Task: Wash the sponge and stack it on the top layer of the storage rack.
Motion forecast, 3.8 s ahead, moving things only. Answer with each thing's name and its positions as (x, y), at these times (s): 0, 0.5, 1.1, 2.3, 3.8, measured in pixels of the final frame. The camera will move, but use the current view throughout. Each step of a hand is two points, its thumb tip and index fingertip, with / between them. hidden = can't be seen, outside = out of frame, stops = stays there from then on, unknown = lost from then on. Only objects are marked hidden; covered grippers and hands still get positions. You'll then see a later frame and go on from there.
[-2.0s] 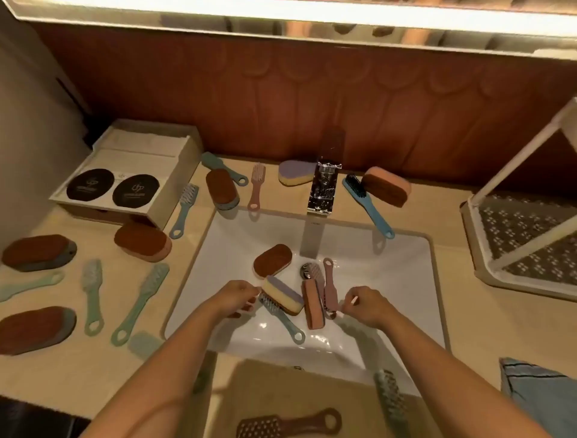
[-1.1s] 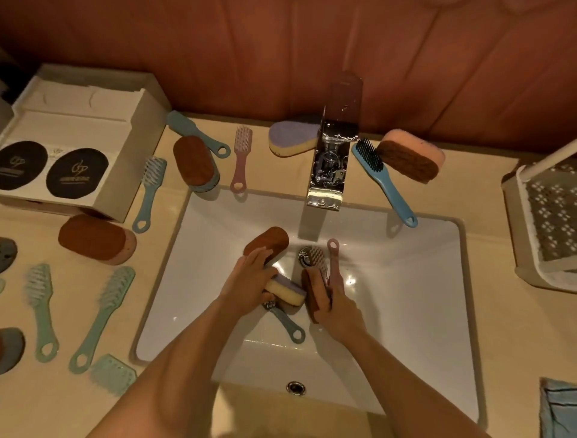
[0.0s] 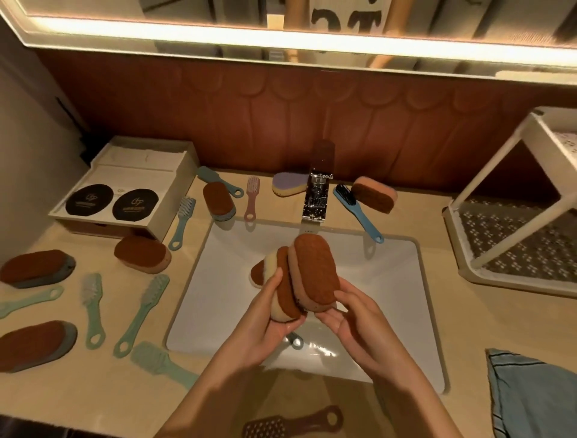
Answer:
yellow oval sponge: (281, 285) (272, 281) (252, 266) (253, 242) (522, 139)
pink oval sponge: (313, 272) (303, 272) (283, 266) (270, 273) (496, 183)
left hand: (284, 273)/(299, 268) (281, 270)/(306, 269) (268, 265)/(277, 252) (262, 221)/(276, 230) (510, 133)/(504, 133)
right hand: (328, 294)/(313, 272) (315, 298)/(293, 284) (305, 262)/(311, 234) (269, 223)/(262, 239) outside/(553, 131)

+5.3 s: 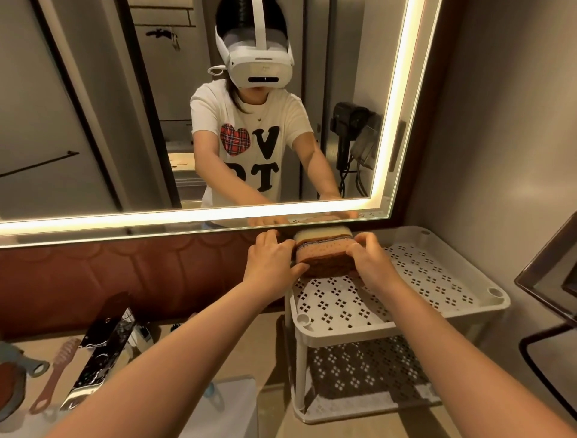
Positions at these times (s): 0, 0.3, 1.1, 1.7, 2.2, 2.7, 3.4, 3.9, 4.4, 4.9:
pink oval sponge: (325, 256) (326, 253) (336, 248) stops
blue oval sponge: (9, 388) (9, 388) (9, 388) (9, 388) (9, 388) (15, 384) (22, 378) outside outside outside
pink oval sponge: (218, 327) (218, 327) (218, 327) (218, 327) (218, 327) (218, 329) (214, 328) (111, 398) outside outside
left hand: (308, 259)/(297, 239) (307, 251)/(294, 240) (237, 297)/(241, 284) outside/(4, 395) outside (28, 382)/outside outside outside outside/(7, 424) outside
right hand: (349, 240)/(347, 237) (344, 242)/(351, 231) (259, 281)/(268, 283) (158, 375)/(158, 377) (181, 355)/(187, 334) (193, 347)/(203, 336) (185, 349)/(185, 339) (67, 430)/(47, 407) outside outside

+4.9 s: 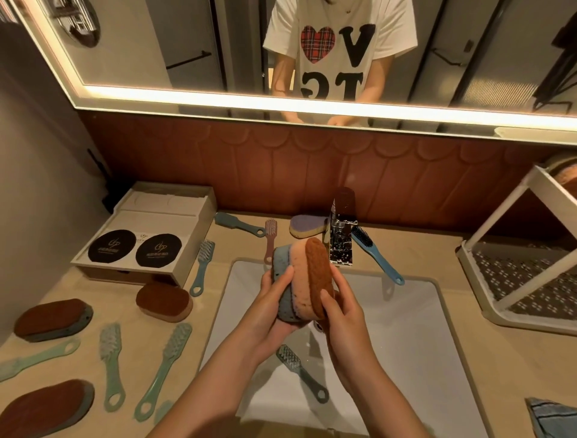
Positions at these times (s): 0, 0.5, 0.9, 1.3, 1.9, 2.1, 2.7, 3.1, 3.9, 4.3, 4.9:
blue oval sponge: (285, 284) (269, 278) (288, 280) (311, 281) (345, 270) (366, 271) (448, 256) (549, 223) outside outside outside
pink oval sponge: (311, 279) (297, 278) (293, 316) (307, 307) (345, 320) (365, 308) (447, 288) (546, 257) outside outside outside
left hand: (296, 270)/(296, 259) (289, 275)/(282, 259) (299, 305)/(297, 269) (297, 266)/(302, 260) (363, 255)/(348, 273) (378, 254)/(365, 275) (451, 236)/(436, 257) (533, 213)/(517, 217) outside outside outside
right hand: (316, 290)/(322, 260) (299, 285)/(302, 262) (294, 264)/(304, 228) (319, 270)/(320, 269) (364, 266)/(334, 273) (382, 264)/(357, 279) (468, 245)/(446, 257) outside/(545, 213) outside outside outside

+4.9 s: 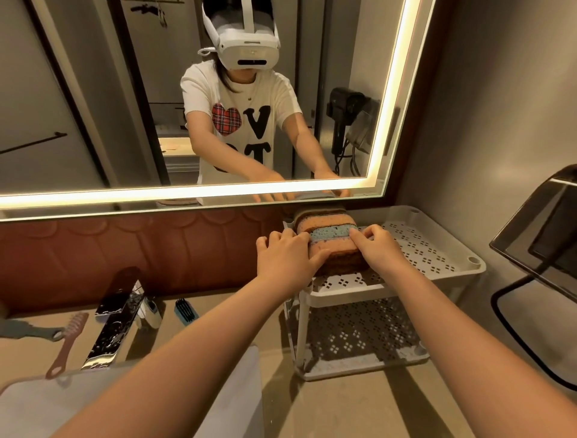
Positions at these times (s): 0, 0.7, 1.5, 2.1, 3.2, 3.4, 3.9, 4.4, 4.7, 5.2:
left hand: (328, 245)/(308, 235) (271, 262)/(273, 259) outside outside outside outside outside outside outside outside
right hand: (349, 226)/(355, 241) (287, 238)/(294, 239) outside outside (36, 437)/outside outside/(29, 406) unknown

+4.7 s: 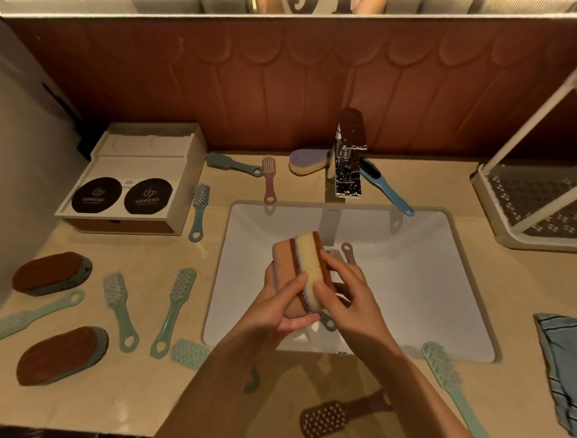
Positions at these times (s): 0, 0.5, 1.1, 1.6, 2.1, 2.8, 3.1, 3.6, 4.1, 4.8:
pink oval sponge: (288, 277) (316, 286) (317, 272) (390, 253) (551, 215) outside outside outside outside outside
yellow oval sponge: (313, 270) (324, 313) (311, 293) (348, 281) (409, 249) (555, 177) outside outside outside outside
left hand: (308, 275)/(299, 254) (319, 314)/(331, 253) (299, 242)/(300, 237) (362, 221)/(360, 255) (441, 192)/(436, 232) outside outside outside outside outside
right hand: (317, 281)/(316, 247) (313, 265)/(316, 231) (321, 259)/(322, 253) (380, 217)/(337, 235) (444, 202)/(440, 231) outside outside outside outside outside

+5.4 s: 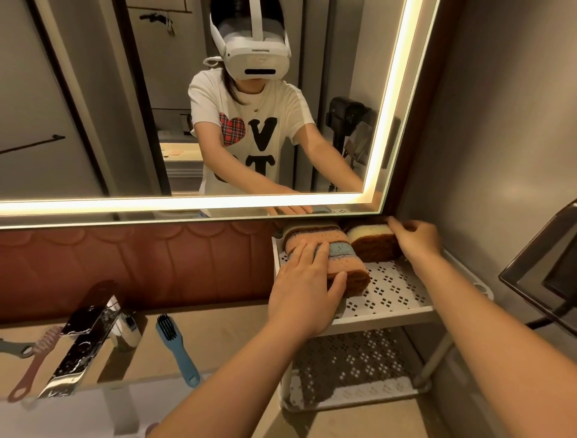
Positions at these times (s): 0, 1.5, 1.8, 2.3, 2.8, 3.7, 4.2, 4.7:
yellow oval sponge: (74, 335) (74, 335) (74, 335) (74, 335) (74, 335) (74, 335) (84, 331) outside
left hand: (345, 266)/(327, 233) outside outside outside outside outside outside outside
right hand: (388, 214)/(397, 222) outside outside outside outside (46, 359)/(60, 325) (63, 345)/(76, 323) outside

